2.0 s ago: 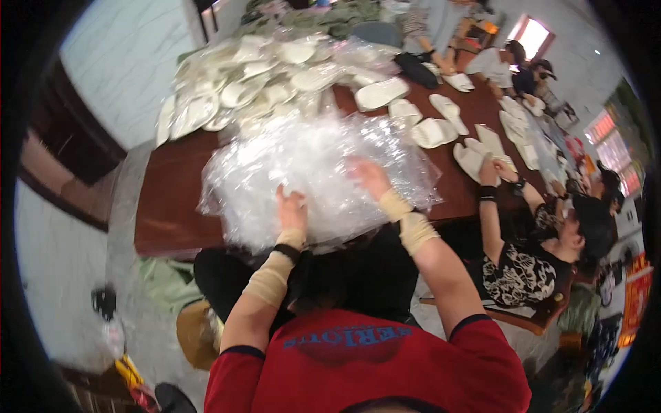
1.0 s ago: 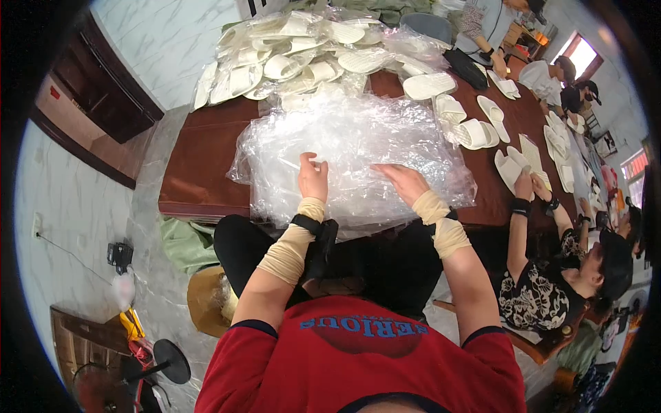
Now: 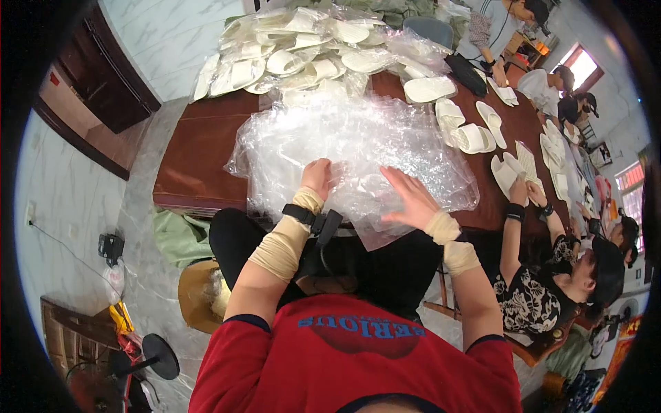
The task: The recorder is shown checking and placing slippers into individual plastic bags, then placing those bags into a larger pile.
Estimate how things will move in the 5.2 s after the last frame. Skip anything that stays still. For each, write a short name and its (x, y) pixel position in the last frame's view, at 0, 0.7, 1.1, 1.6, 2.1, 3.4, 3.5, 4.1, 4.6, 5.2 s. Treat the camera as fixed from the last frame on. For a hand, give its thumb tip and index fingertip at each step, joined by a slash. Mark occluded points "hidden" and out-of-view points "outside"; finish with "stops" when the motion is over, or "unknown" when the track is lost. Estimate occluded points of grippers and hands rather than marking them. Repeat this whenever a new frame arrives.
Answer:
stack of clear plastic bags: (346, 160) (341, 158) (344, 160) (353, 163) (347, 162) (337, 157) (337, 155) (330, 156) (334, 153) (332, 159)
single clear plastic bag: hidden hidden hidden hidden hidden hidden hidden (256, 150) (255, 149) (186, 122)
left hand: (327, 160)/(330, 161) (334, 157)/(338, 154) (340, 168)/(335, 168) (359, 168)/(343, 148) (344, 175)/(339, 178) (325, 171)/(301, 151) (325, 172)/(301, 151) (291, 159)/(276, 150) (263, 157)/(261, 156) (151, 131)/(158, 133)
right hand: (386, 212)/(383, 169) (371, 178)/(363, 154) (427, 164)/(416, 146) (428, 168)/(423, 164) (421, 177)/(415, 160) (394, 170)/(385, 146) (392, 172)/(382, 149) (371, 170)/(358, 149) (328, 183)/(314, 168) (328, 184)/(314, 169)

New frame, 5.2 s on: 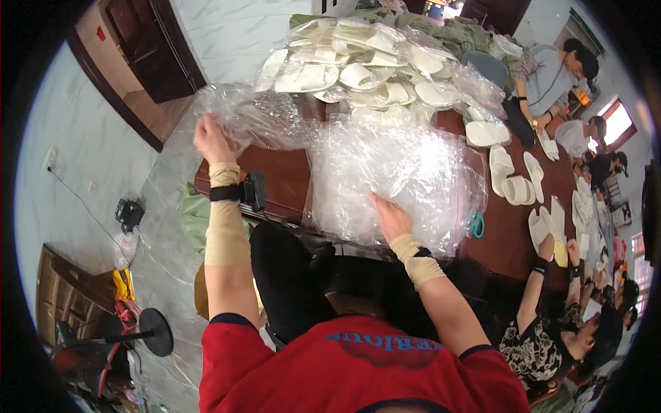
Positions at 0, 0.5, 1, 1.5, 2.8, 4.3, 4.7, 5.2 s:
stack of clear plastic bags: (393, 188) (411, 187) (397, 180) (397, 183) (413, 196) (408, 182) (398, 185) (392, 188)
single clear plastic bag: (253, 116) (348, 121) (378, 194) (391, 197) (408, 217) hidden hidden hidden
left hand: (211, 116)/(218, 119) (329, 141)/(347, 132) (327, 171)/(332, 170) (334, 162)/(343, 160) (361, 198)/(360, 184) (374, 177)/(380, 149) (365, 180)/(365, 158) (373, 185)/(373, 164)
right hand: (384, 211)/(373, 194) (375, 212)/(369, 192) (384, 220)/(383, 195) (458, 204)/(449, 197) (448, 201)/(447, 198) (409, 199)/(422, 173) (414, 198)/(425, 178) (425, 182)/(426, 166)

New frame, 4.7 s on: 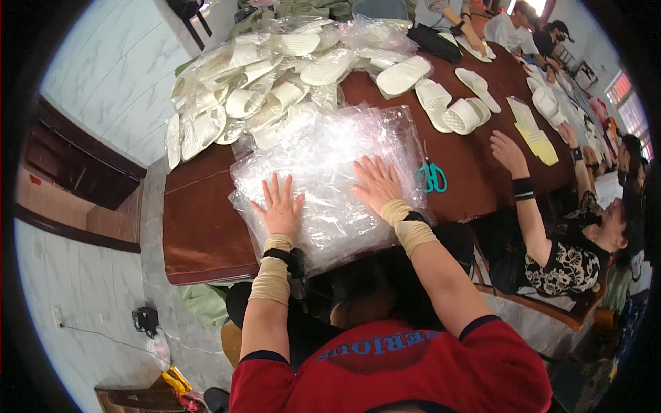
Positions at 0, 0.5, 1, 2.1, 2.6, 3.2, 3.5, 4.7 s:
white slipper: hidden hidden hidden (314, 132) (327, 173) stops
white slipper: hidden hidden hidden (353, 183) (336, 213) stops
clear slipper bag: (294, 124) (294, 124) (278, 131) (314, 166) (340, 188) stops
right hand: (356, 186)/(357, 161) (361, 163)/(354, 146) (300, 112)/(295, 107) (318, 85)/(311, 92) (405, 142)/(402, 143) (393, 174)/(393, 160) (407, 160)/(412, 155) (381, 199)/(373, 193)

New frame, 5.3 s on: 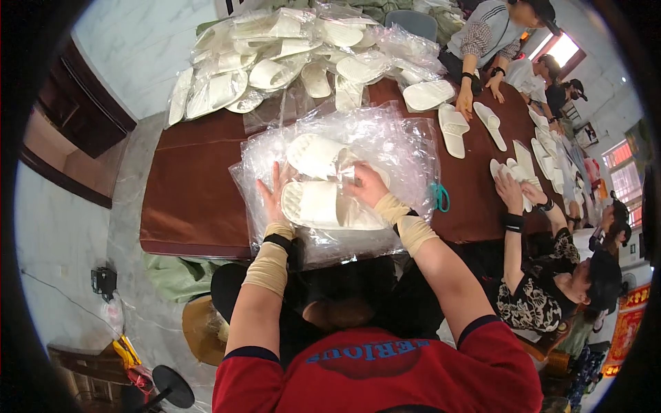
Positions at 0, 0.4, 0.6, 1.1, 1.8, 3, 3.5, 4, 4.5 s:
white slipper: (333, 163) (343, 168) (333, 167) (351, 172) (348, 170) (366, 172) (359, 171) stops
white slipper: (333, 205) (334, 210) (316, 206) (350, 208) (336, 209) (356, 211) (348, 211) (354, 212) (353, 214)
clear slipper bag: (330, 186) (335, 186) (333, 187) (339, 189) (338, 185) (344, 187) hidden hidden hidden
teal-handled scissors: (440, 195) (440, 195) (440, 195) (440, 195) (440, 195) (440, 195) (433, 190) (448, 161) (412, 173)
left hand: (303, 190)/(298, 169) (285, 186)/(286, 164) (279, 181)/(286, 161) (273, 179)/(275, 169) (301, 185)/(283, 161) unknown
right hand: (347, 189)/(341, 174) (346, 202)/(340, 178) (336, 184)/(329, 173) (338, 184)/(337, 169) (338, 191)/(331, 184) (367, 180)/(362, 176) (428, 186)/(432, 181) (432, 169)/(449, 150) (397, 181)/(408, 153)

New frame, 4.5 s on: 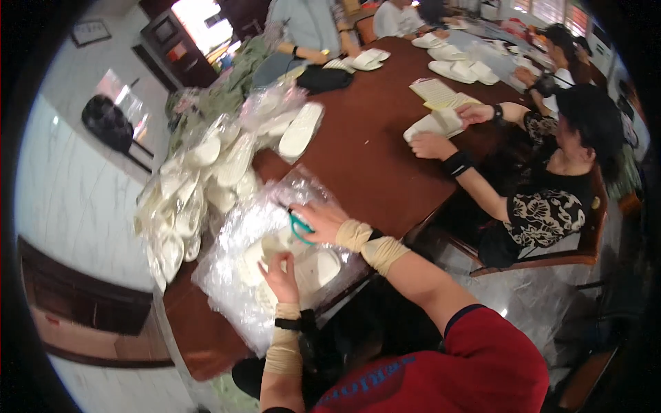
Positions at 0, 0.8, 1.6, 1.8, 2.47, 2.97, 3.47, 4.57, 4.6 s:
white slipper: (268, 253) (268, 253) (268, 253) (268, 253) (268, 253) (268, 253) (268, 253) (294, 162) (305, 146)
white slipper: (308, 274) (308, 274) (308, 274) (308, 274) (308, 274) (304, 269) (303, 275) (311, 169) (323, 154)
teal-handled scissors: (299, 224) (288, 253) (289, 243) (282, 250) (311, 227) (332, 210) stops
left hand: (289, 258)/(289, 259) (248, 256)/(245, 249) (242, 256)/(241, 248) (246, 254)/(246, 246) (181, 391)/(177, 386) (232, 393)/(227, 395) (264, 279)/(251, 267) (263, 284)/(245, 273) (264, 284)/(245, 272)
right hand: (305, 232)/(295, 205) (298, 255)/(284, 242) (301, 247)/(283, 233) (294, 253)/(277, 242) (308, 215)/(305, 210) (288, 261)/(290, 256) (292, 277)/(292, 272) (323, 181)/(321, 168) (333, 163)/(333, 151)

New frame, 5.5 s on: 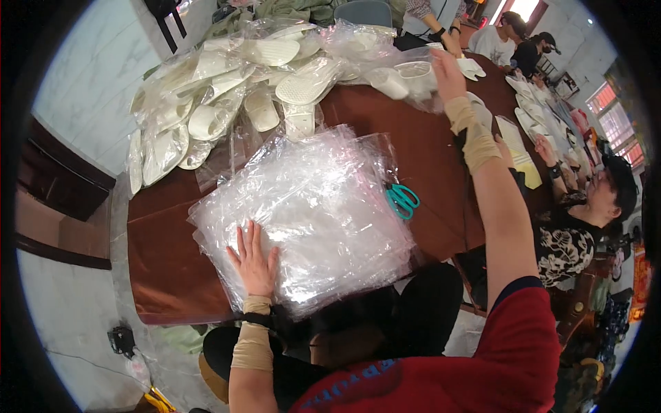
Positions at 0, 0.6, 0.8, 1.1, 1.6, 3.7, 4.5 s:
white slipper: (388, 83) (357, 160) (276, 220) (284, 201) (293, 203) (308, 207) (326, 190)
white slipper: (417, 78) (377, 226) (311, 249) (314, 232) (318, 240) (331, 247) (342, 228)
clear slipper bag: (407, 83) (367, 179) (299, 217) (308, 210) (312, 214) (320, 223) (315, 213)
left hand: (277, 248)/(258, 225) (278, 241)/(259, 220) (276, 245)/(265, 231) (279, 242)/(268, 231) (279, 244)/(266, 228) (273, 238)/(263, 219) (258, 241)/(243, 220)
right hand: (432, 65)/(432, 52) (338, 70)/(317, 61) (277, 126)/(270, 121) (358, 149)/(358, 152) (363, 162)/(362, 163) (356, 236)/(348, 210) (367, 211)/(365, 186)

